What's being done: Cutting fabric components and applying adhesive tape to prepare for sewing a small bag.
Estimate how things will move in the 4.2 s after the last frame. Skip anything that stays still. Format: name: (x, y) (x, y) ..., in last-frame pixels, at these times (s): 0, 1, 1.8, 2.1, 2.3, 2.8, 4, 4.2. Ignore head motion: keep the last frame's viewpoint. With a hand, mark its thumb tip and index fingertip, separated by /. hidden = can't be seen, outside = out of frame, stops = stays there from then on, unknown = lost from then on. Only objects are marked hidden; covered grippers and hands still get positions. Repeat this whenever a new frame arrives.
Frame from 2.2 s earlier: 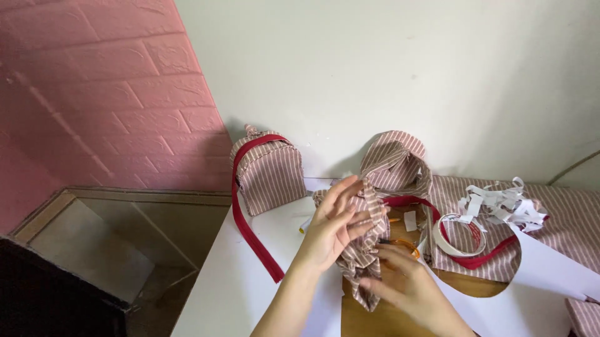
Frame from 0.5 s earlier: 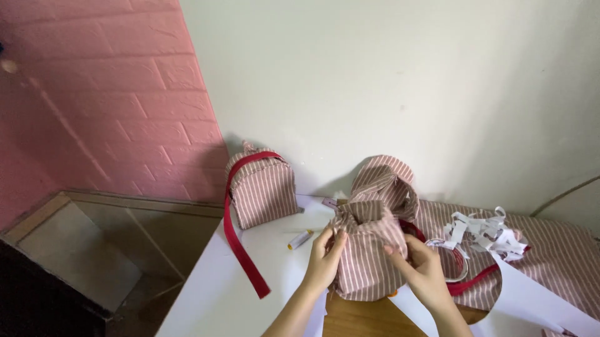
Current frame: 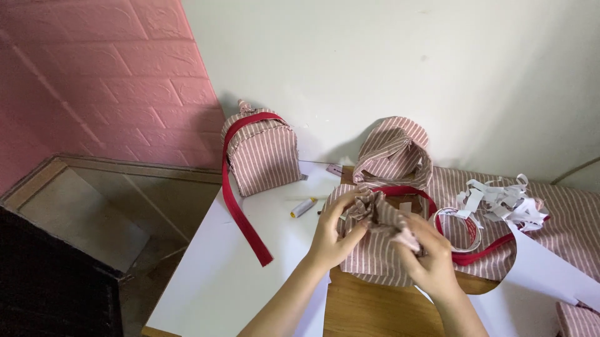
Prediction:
pink striped drawstring pouch: (380, 239) (383, 242) (385, 247) (386, 248) (384, 249) (384, 245) (386, 228) (388, 229)
left hand: (370, 222)/(364, 195) (377, 241)/(359, 188) (378, 235)/(373, 198) (372, 222)/(376, 198) (369, 221)/(367, 212) (347, 207)/(348, 206) (372, 236)/(366, 196) (374, 232)/(369, 216)
right hand: (394, 240)/(393, 227) (402, 234)/(408, 184) (402, 248)/(401, 201) (411, 234)/(387, 229) (408, 234)/(386, 234) (425, 223)/(425, 233) (419, 228)/(411, 229) (411, 229)/(404, 235)

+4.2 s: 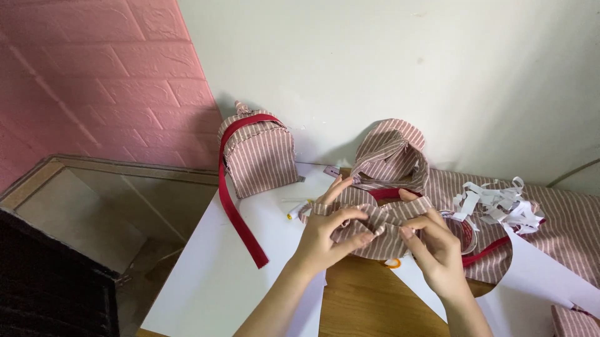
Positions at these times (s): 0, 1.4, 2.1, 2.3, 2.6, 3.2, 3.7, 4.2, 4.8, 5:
pink striped drawstring pouch: (382, 231) (393, 208) (390, 232) (393, 234) (388, 234) (356, 260) (359, 257) (358, 257) (358, 264) (359, 268)
left hand: (369, 234)/(364, 218) (309, 192)/(310, 187) (324, 196)/(319, 196) (331, 199)/(322, 187) (345, 208)/(339, 183) (337, 200)/(337, 196) (327, 224)/(327, 224) (324, 222)/(324, 224) (333, 205)/(332, 220) (331, 203)/(333, 214)
right hand: (405, 231)/(399, 237) (460, 212)/(485, 179) (436, 221)/(489, 187) (437, 220)/(491, 186) (431, 222)/(472, 178) (408, 223)/(406, 195) (417, 215)/(421, 201) (424, 218)/(411, 220) (404, 227)/(412, 210) (399, 227)/(399, 214)

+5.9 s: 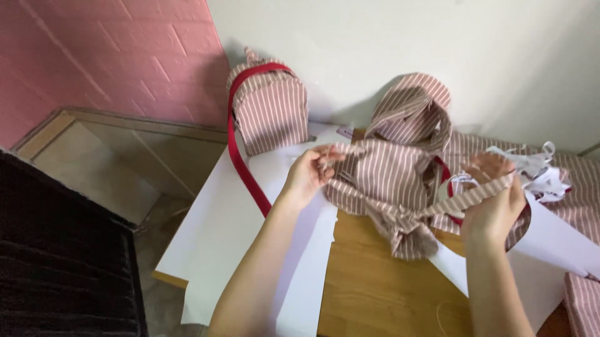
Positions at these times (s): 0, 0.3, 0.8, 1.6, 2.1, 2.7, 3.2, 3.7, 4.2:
pink striped drawstring pouch: (396, 197) (392, 195) (388, 203) (389, 203) (410, 210) (403, 206) (391, 208) (388, 208) (396, 212)
left hand: (322, 155)/(335, 149) (346, 159)/(344, 138) (361, 174)/(379, 161) (375, 207)/(400, 185) (376, 196)/(383, 182) (375, 202)/(380, 200) (382, 206)/(378, 161) (376, 188)/(377, 177) (382, 201)/(385, 194)
right hand: (512, 162)/(492, 160) (482, 164)/(492, 174) (398, 191)/(394, 183) (387, 224)/(386, 215) (444, 180)/(441, 180) (430, 189)/(416, 185) (391, 219)/(385, 193) (380, 227)/(375, 224) (411, 193)/(401, 187)

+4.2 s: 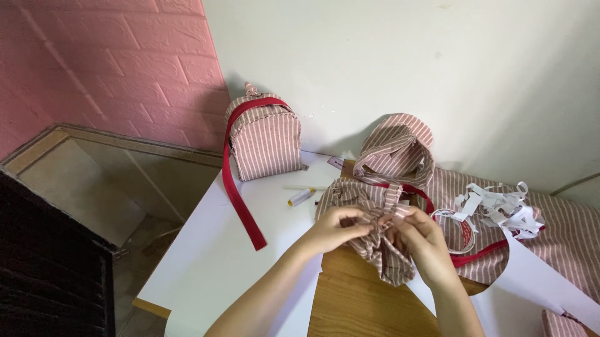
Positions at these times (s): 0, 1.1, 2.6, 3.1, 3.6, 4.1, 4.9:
pink striped drawstring pouch: (382, 242) (373, 223) (368, 238) (369, 231) (371, 228) (382, 241) (386, 216)
left hand: (369, 231)/(372, 224) (356, 202)/(361, 203) (352, 198)/(353, 214) (346, 193)/(349, 208) (349, 199)/(359, 197) (366, 224)/(373, 217) (316, 189)/(321, 169)
right hand: (397, 224)/(387, 217) (393, 225)/(386, 220) (449, 203)/(434, 206) (447, 207)/(424, 209) (429, 216)/(420, 207) (406, 223)/(405, 209) (465, 214)/(475, 181)

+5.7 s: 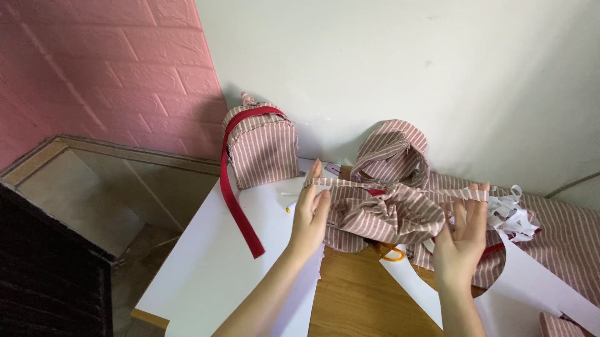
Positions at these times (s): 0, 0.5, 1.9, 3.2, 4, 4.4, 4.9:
pink striped drawstring pouch: (392, 215) (385, 219) (384, 217) (389, 224) (394, 229) (392, 231) (389, 221)
left hand: (327, 193)/(319, 165) (319, 189)/(306, 161) (305, 187)/(305, 184) (318, 193)/(310, 200) (324, 187)/(326, 185) (327, 202)/(329, 188) (320, 189)/(322, 188)
right hand: (438, 214)/(487, 185) (454, 211)/(478, 185) (463, 212)/(454, 211) (471, 206)/(470, 203) (471, 206)/(473, 209) (477, 208)/(478, 205) (461, 206)/(484, 184)

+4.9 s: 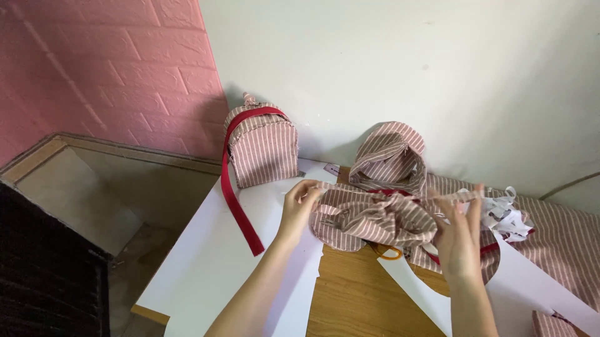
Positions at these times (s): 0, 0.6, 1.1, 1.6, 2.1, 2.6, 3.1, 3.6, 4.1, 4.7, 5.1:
pink striped drawstring pouch: (389, 220) (381, 223) (376, 218) (363, 218) (367, 227) (371, 223) (318, 221) (306, 236) (304, 233) (331, 202) (331, 204)
left hand: (321, 188)/(323, 187) (310, 187)/(312, 181) (364, 225)/(364, 198) (337, 203)/(341, 198) (346, 213)/(347, 206) (350, 216)/(351, 206) (302, 179)/(319, 172) (300, 179)/(301, 180) (296, 175)/(298, 183) (295, 186)/(308, 181) (299, 188)/(312, 181)
right hand: (459, 206)/(482, 184) (403, 232)/(400, 224) (397, 219)/(400, 215) (422, 209)/(418, 223) (389, 227)/(392, 218) (397, 226)/(410, 198) (367, 244)/(364, 221) (363, 249)/(358, 225) (355, 255)/(353, 233) (369, 232)/(365, 228) (362, 237)/(364, 234)

